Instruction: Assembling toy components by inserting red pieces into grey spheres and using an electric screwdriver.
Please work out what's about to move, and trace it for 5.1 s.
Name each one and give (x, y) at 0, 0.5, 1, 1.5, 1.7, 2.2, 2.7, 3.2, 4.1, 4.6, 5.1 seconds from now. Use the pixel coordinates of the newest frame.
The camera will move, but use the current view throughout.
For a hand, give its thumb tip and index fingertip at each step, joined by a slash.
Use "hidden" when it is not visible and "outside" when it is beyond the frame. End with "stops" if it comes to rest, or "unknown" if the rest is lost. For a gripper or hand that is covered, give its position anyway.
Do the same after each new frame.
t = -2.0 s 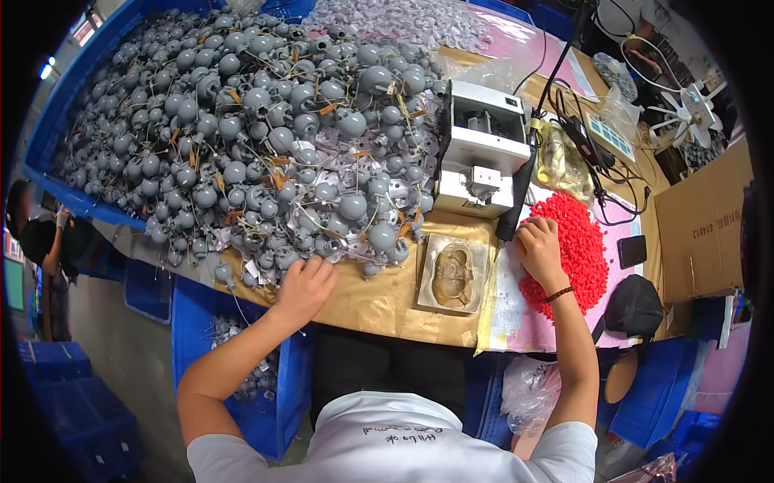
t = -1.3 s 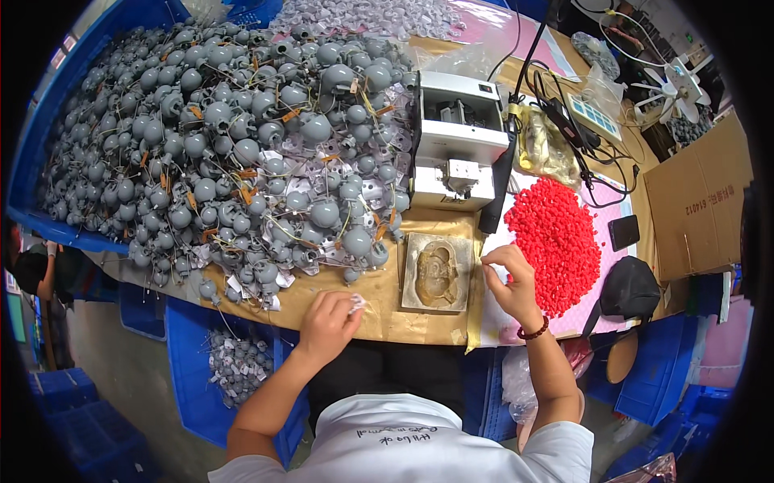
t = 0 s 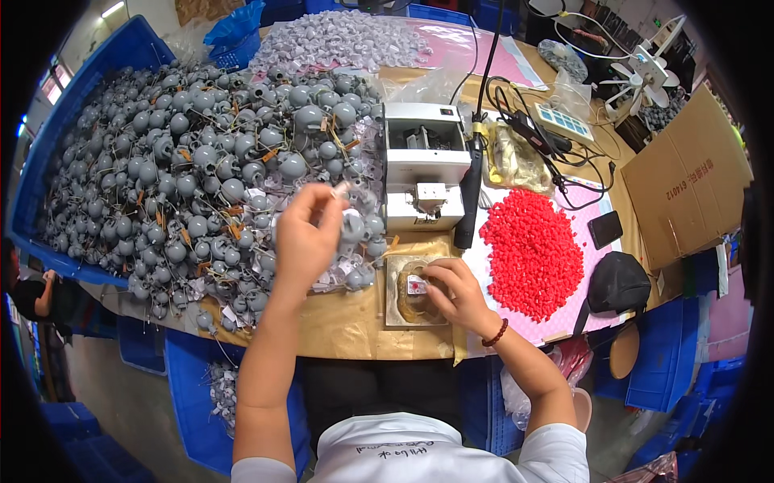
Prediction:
black electric screwdriver: (472, 193) (472, 193) (472, 193) (472, 193) (472, 193) (472, 193) (472, 193) (472, 193) (472, 193) (480, 185) (490, 130)
grey sphere with wire: (352, 226) (385, 268) (412, 302) (404, 327) (405, 328) (432, 299) (456, 271) (440, 269) (423, 274) stops
left hand: (338, 200)/(339, 197) (411, 254)/(417, 250) (425, 304)/(428, 291) (410, 330)/(411, 311) (411, 331)/(413, 312) (411, 318)/(415, 285) (407, 311)/(417, 286) (405, 307)/(415, 287) (416, 291)/(417, 271) stops
right hand: (428, 289)/(427, 274) (438, 257)/(437, 232) (451, 283)/(446, 273) (429, 298)/(416, 286) (429, 301)/(416, 288) (445, 304)/(427, 288) (450, 283)/(449, 263) (440, 278)/(434, 259) (439, 260)/(442, 242) (475, 190)/(490, 178) (443, 147)/(464, 109)

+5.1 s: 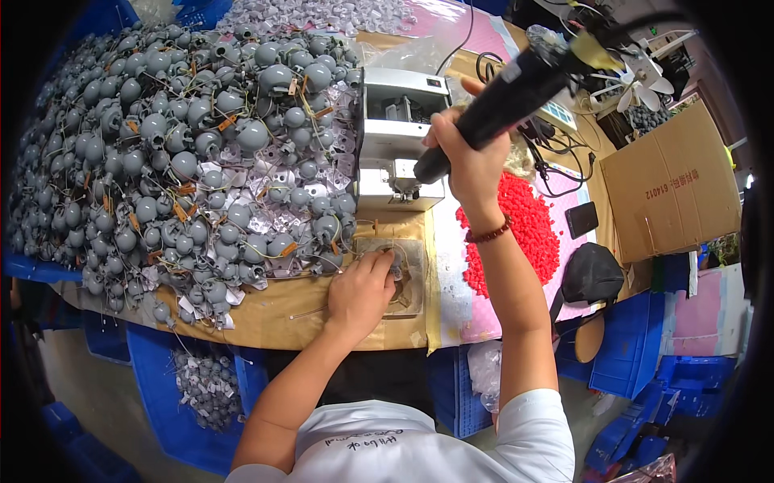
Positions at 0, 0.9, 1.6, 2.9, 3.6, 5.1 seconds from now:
black electric screwdriver: (496, 109) (475, 199) (472, 242) (452, 180) stops
grey sphere with wire: (394, 260) (392, 265) (392, 264) (396, 267) (388, 312) hidden
left hand: (386, 278)/(388, 258) (387, 277)/(386, 256) (386, 280)/(388, 259) (382, 283)/(387, 261) (385, 305)/(390, 285) (272, 350)/(264, 343)
right hand: (431, 122)/(459, 82) (405, 225)/(432, 170) (396, 263)/(427, 206) (424, 241)/(423, 225) (446, 240)/(442, 229) (445, 271)/(436, 268)

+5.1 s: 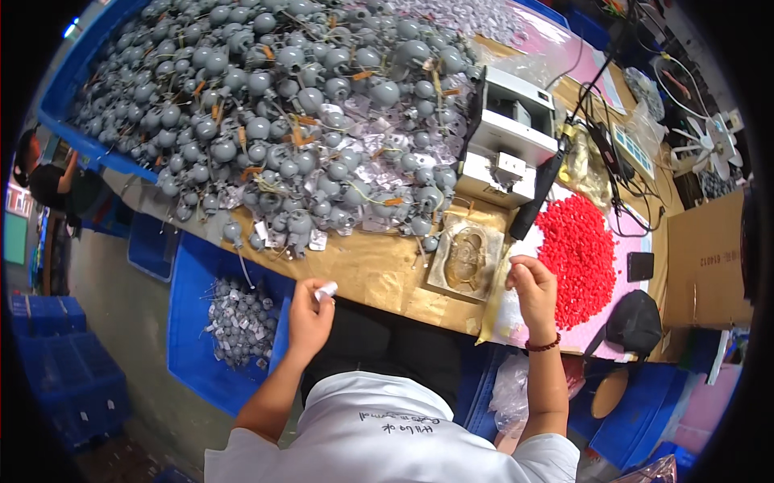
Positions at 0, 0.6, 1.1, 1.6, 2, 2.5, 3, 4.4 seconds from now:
small white plastic base: (325, 291) (354, 329) (482, 295) (470, 256) (466, 251) (469, 253) hidden (467, 245)
grey sphere with wire: hidden hidden hidden (446, 178) (446, 178) (444, 181) (441, 292) hidden
small red plastic piece: (510, 261) (506, 274) (510, 268) (473, 256) (471, 255) (468, 253) hidden hidden
left hand: (330, 297)/(325, 289) (350, 333)/(357, 325) (462, 300)/(471, 286) (460, 267)/(472, 243) (437, 253)/(456, 238) (405, 211)/(426, 203) (466, 328)/(470, 227) (453, 288)/(467, 258)
right hand: (515, 269)/(508, 264) (510, 278)/(504, 275) (513, 274)/(514, 267) (473, 264)/(480, 258) (465, 268)/(467, 255) (449, 206)/(458, 195) (504, 272)/(480, 255) (473, 283)/(469, 259)

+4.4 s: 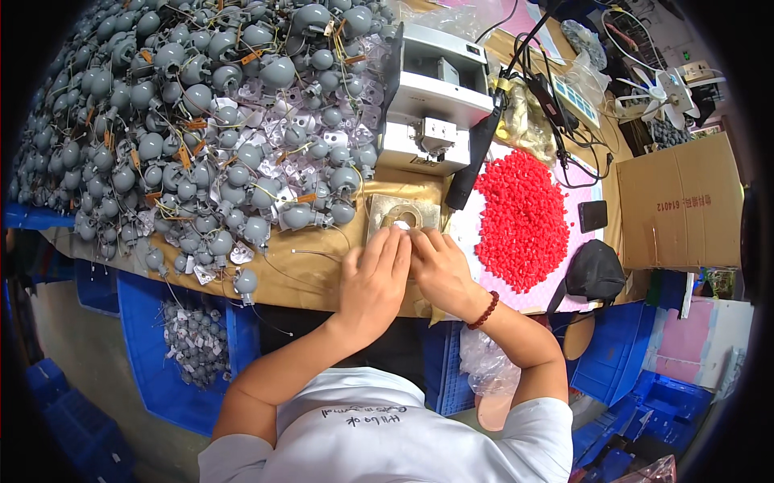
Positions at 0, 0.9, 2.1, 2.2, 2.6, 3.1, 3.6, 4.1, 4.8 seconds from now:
black electric screwdriver: (474, 155) (474, 155) (473, 156) (471, 152) (569, 129) (511, 110) (504, 183) (499, 208) (491, 187)
grey sphere with wire: hidden (462, 232) hidden hidden (411, 222) (411, 227) (408, 225) (407, 232) (402, 225)
left hand: (392, 275)/(402, 241) (385, 255)/(398, 236) (399, 240)/(409, 217) (398, 240)/(407, 217) (398, 242)/(405, 218) (398, 241)/(404, 220) (398, 240)/(403, 220) (397, 241)/(404, 221) (396, 242)/(399, 217)
right hand: (414, 265)/(405, 240) (455, 240)/(451, 227) (474, 159)/(485, 148) (467, 152)/(478, 143) (507, 121)/(545, 85) (448, 128)/(480, 83) (433, 195)/(476, 136) (419, 219)/(445, 173) (424, 207)/(450, 162)

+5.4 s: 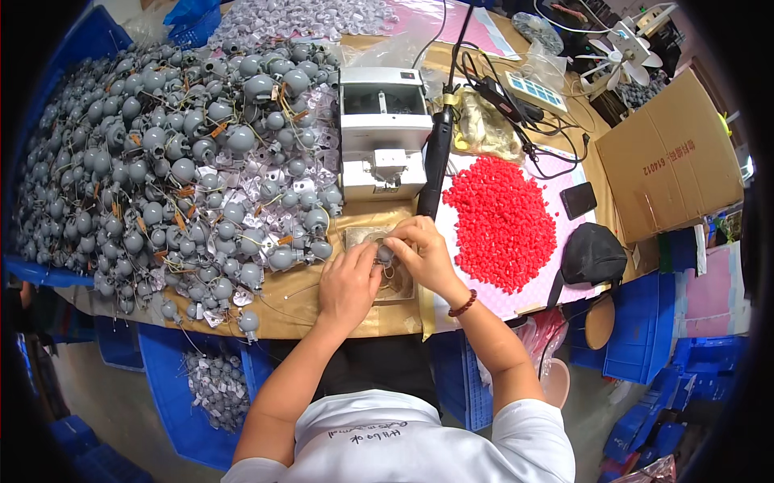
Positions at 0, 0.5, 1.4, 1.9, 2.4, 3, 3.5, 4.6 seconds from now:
grey sphere with wire: (385, 254) (357, 324) hidden hidden hidden hidden hidden hidden
grey sphere with wire: hidden hidden hidden hidden hidden hidden (288, 159) (188, 98)
small red plastic piece: hidden hidden hidden (455, 211) (423, 252) (398, 256) (377, 258) (377, 258)
left hand: (376, 270)/(373, 248) (342, 340)/(343, 315) (329, 187)/(334, 179) (330, 182)/(339, 170) (377, 272)/(382, 259) (360, 238)/(356, 221) (283, 137)/(285, 119) (189, 77)/(212, 57)
right hand: (391, 239)/(392, 229) (448, 196)/(446, 196) (453, 208)/(452, 207) (459, 221)/(455, 214) (423, 258)/(424, 252) (383, 268)/(382, 260) (400, 251)/(402, 227) (411, 236)/(407, 228)

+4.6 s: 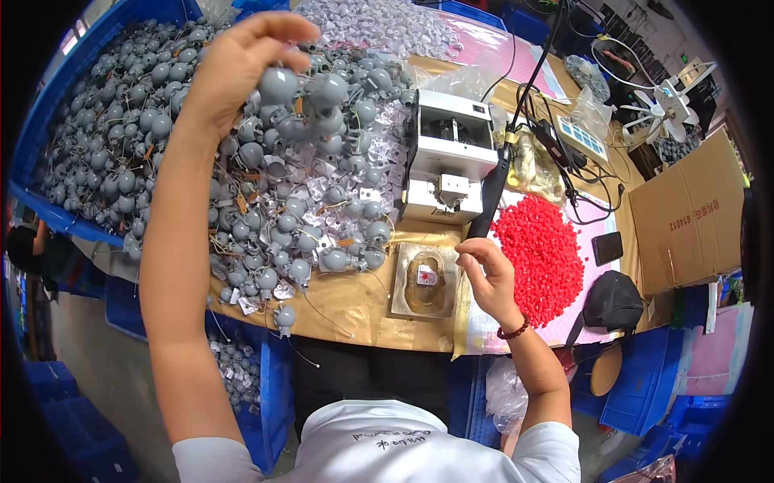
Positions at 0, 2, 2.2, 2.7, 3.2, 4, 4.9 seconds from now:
grey sphere with wire: (278, 85) (326, 249) (403, 337) (409, 318) (437, 300) (474, 275) (433, 267)
left hand: (284, 63)/(310, 51) (355, 205)/(378, 204) (415, 287)/(431, 281) (409, 329)/(410, 302) (407, 318)/(415, 286) (418, 299)/(423, 277) (416, 297)/(420, 281)
right hand: (461, 261)/(459, 253) (451, 262)/(454, 244) (435, 293)/(435, 259) (436, 289)/(425, 277) (435, 301)/(429, 283) (465, 281)/(471, 271) (429, 277)/(441, 268)

